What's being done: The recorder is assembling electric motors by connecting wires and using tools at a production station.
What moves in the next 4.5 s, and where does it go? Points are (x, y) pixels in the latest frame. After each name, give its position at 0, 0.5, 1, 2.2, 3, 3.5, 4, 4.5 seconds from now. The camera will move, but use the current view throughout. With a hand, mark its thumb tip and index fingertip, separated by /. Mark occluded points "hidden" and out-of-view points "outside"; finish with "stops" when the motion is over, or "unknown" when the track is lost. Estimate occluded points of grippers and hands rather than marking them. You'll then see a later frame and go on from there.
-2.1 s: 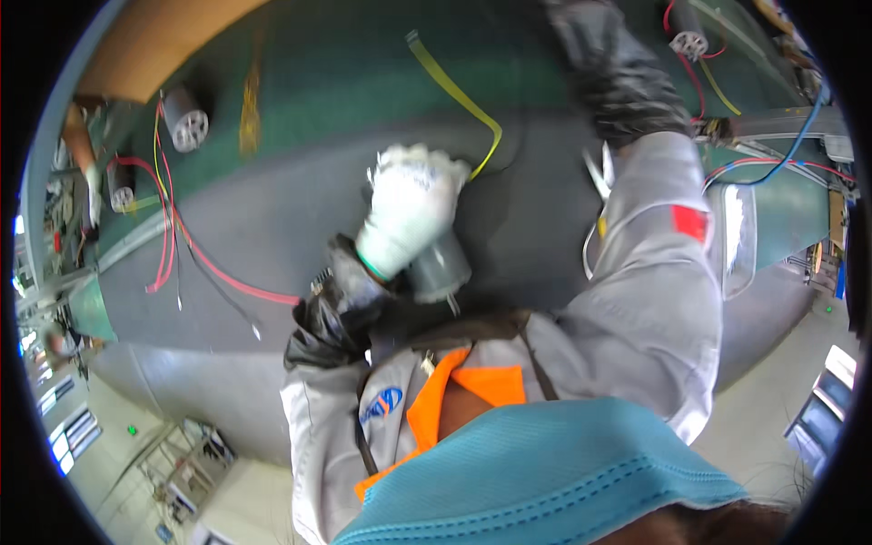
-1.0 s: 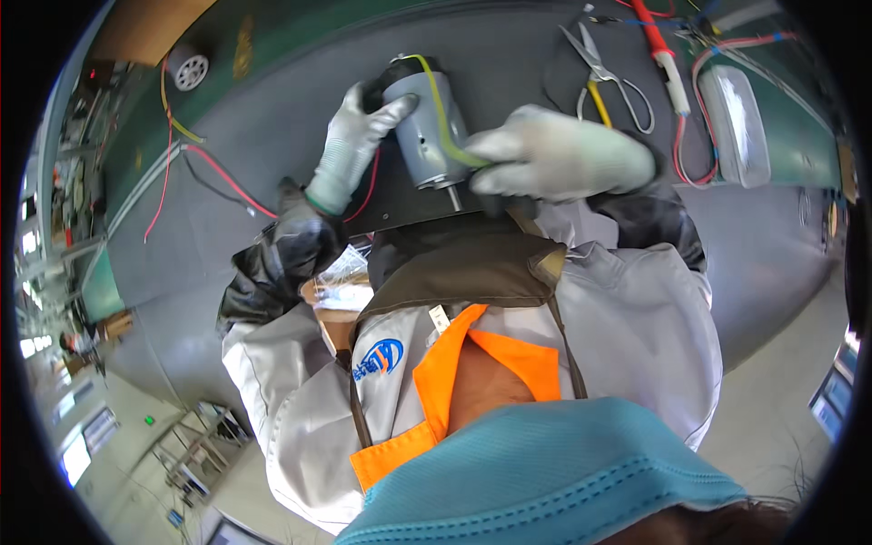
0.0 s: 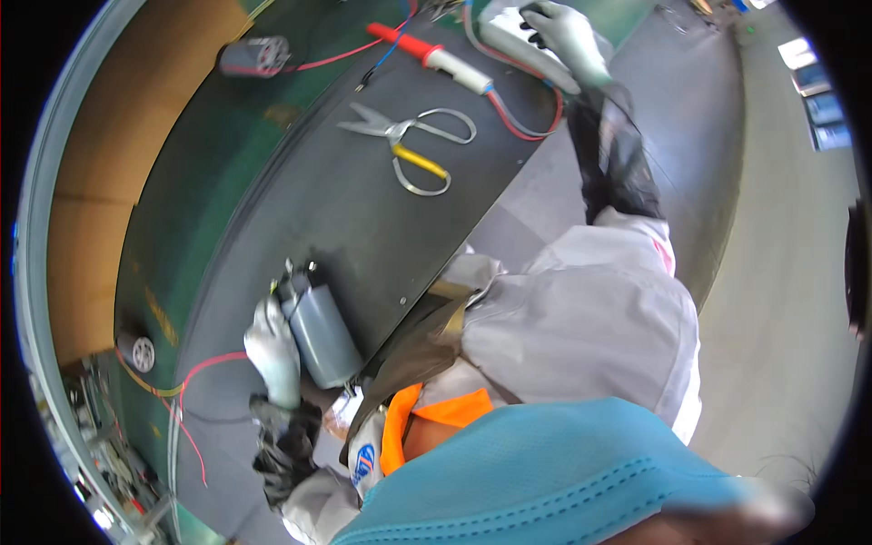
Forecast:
grey cylindrical motor with wires: (317, 330) (324, 333) (329, 328) (337, 324) (344, 321) (345, 321) (350, 320) (348, 312)
white zip tie: hidden hidden (470, 83) (305, 273) (316, 261) (316, 262) (329, 247) (340, 235)
left hand: (271, 303)/(273, 293) (276, 314)/(277, 307) (279, 308)/(288, 322) (295, 289)/(296, 284) (304, 275)/(302, 269) (304, 275)/(302, 266) (318, 253)/(316, 242) (312, 276)/(292, 260)
right hand: (532, 23)/(527, 19) (507, 12)/(509, 9) (486, 12)/outside (297, 262)/(275, 229) (303, 256)/(282, 210) (304, 264)/(276, 225) (320, 246)/(295, 237) (344, 212)/(341, 215)

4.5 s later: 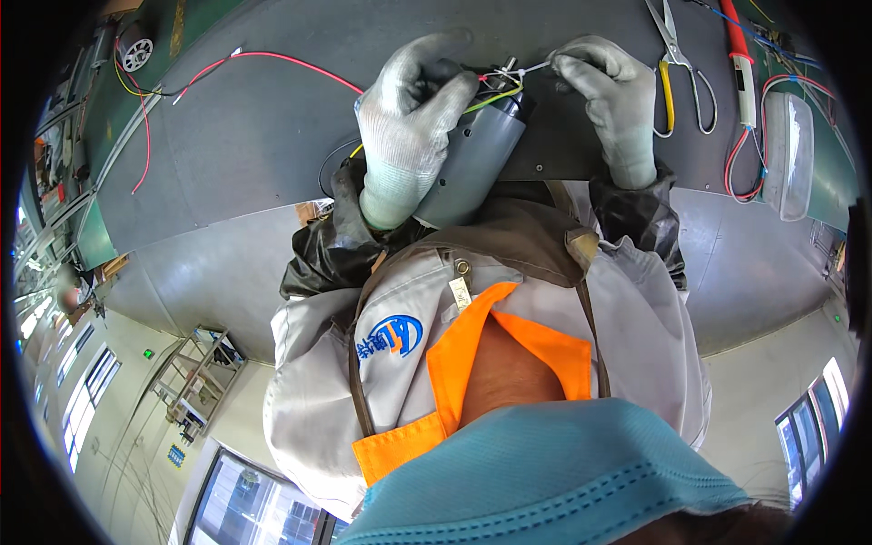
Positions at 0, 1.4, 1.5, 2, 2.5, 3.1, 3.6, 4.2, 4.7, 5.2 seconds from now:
grey cylindrical motor with wires: (474, 157) (468, 156) (470, 153) (473, 155) (473, 155) outside hidden hidden hidden hidden
yellow-handled scissors: (676, 65) (676, 81) (666, 117) (586, 118) (649, 95) (653, 75) stops
blue test lead with clip: (729, 20) (729, 20) (729, 20) (729, 20) (729, 20) (729, 20) (740, 27) (590, 134) (593, 139) (601, 132)
white zip tie: (526, 69) (558, 29) (541, 20) (507, 40) hidden hidden hidden hidden hidden hidden
left hand: (467, 78)/(459, 39) (510, 65)/(515, 49) (517, 46)/(522, 53) (456, 9)/outside (303, 244)/(321, 194) outside (313, 77)/(332, 85) (380, 131)/(404, 122) (390, 59)/(427, 47) (402, 73)/(454, 63)
right hand: (557, 58)/(548, 55) (666, 128)/(684, 97) (656, 171)/(677, 131) (591, 158)/(591, 91) (644, 101)/(647, 75) outside (764, 65)/(755, 55) (491, 117)/(455, 74) (492, 92)/(467, 27) (495, 103)/(483, 32)

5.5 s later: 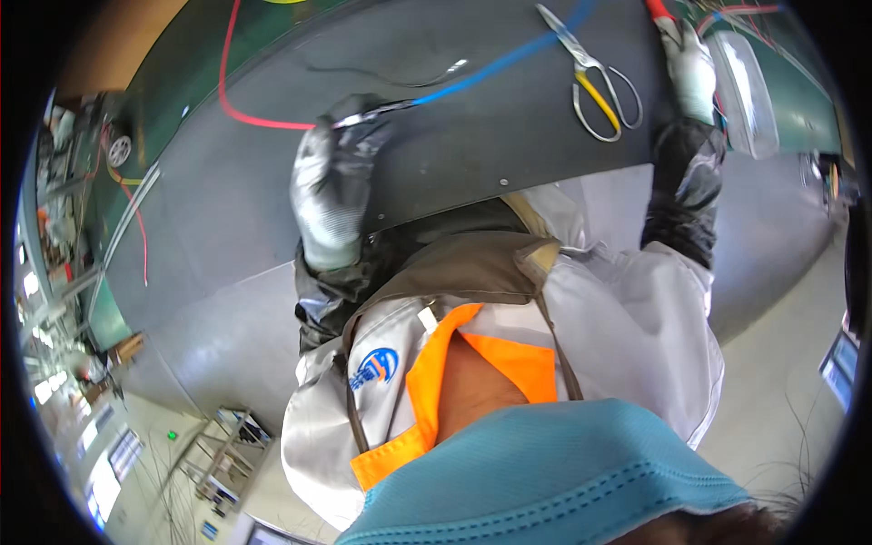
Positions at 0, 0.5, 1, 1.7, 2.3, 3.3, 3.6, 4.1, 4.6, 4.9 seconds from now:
grey cylindrical motor with wires: hidden hidden hidden hidden outside (406, 153) (392, 160) (367, 172) (404, 164) (407, 167)
red and white test probe: (662, 16) outside outside (648, 26) stops
blue test lead with clip: (484, 72) (526, 90) (552, 100) (602, 104) outside stops
left hand: (316, 136)/(339, 117) (324, 146)/(348, 133) (331, 129)/(364, 112) (290, 134)/(289, 117) (248, 101)/(235, 100) (333, 171)/(334, 123) (333, 166)/(320, 128) (322, 229)/(284, 181) (379, 179)/(350, 136) (351, 165)/(355, 149)
right hand: (657, 29)/(669, 14) outside outside (549, 77)/(497, 48) outside (428, 107)/(412, 45) (452, 203)/(451, 210) (439, 210)/(443, 218) (465, 158)/(458, 112) (456, 168)/(459, 116)

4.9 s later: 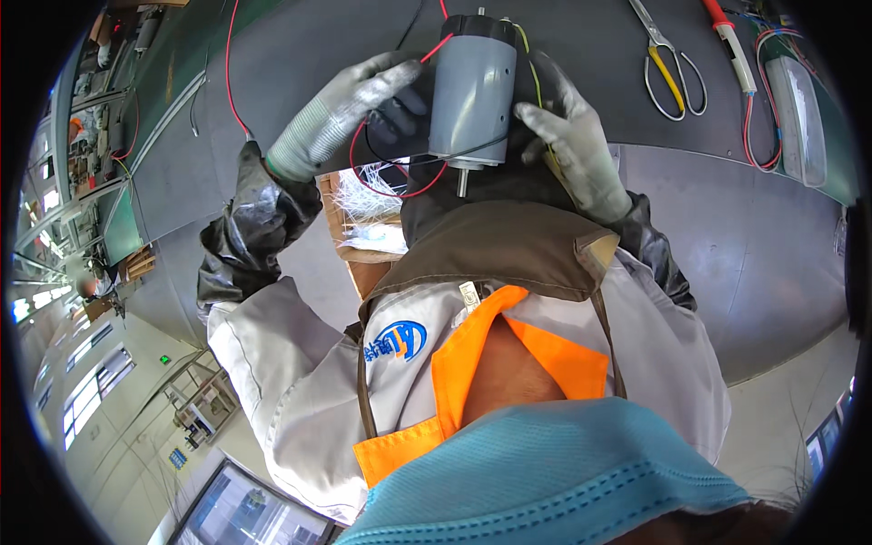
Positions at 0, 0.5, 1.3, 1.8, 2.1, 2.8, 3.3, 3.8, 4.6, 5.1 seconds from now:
grey cylindrical motor with wires: (473, 93) (515, 79) (487, 61) (487, 79) (488, 81) (470, 78) (475, 104) (492, 79) (527, 77) (528, 75)
white zip tie: hidden hidden hidden hidden outside (447, 29) (470, 40) (498, 12) (542, 11) (542, 16)
left hand: (417, 68)/(421, 66) (520, 61)/(490, 41) (496, 39)/(458, 33) (466, 18)/(462, 30) (465, 23)/(452, 54) outside/(433, 45) (451, 31)/(448, 16) (472, 12)/outside (508, 23)/outside (528, 18)/outside
right hand: (524, 106)/(535, 61) (568, 69)/(573, 35) (397, 188)/(384, 151) outside (676, 5)/outside (510, 44)/(502, 27) (501, 39)/(489, 19) outside (553, 1)/outside (545, 25)/(531, 3)

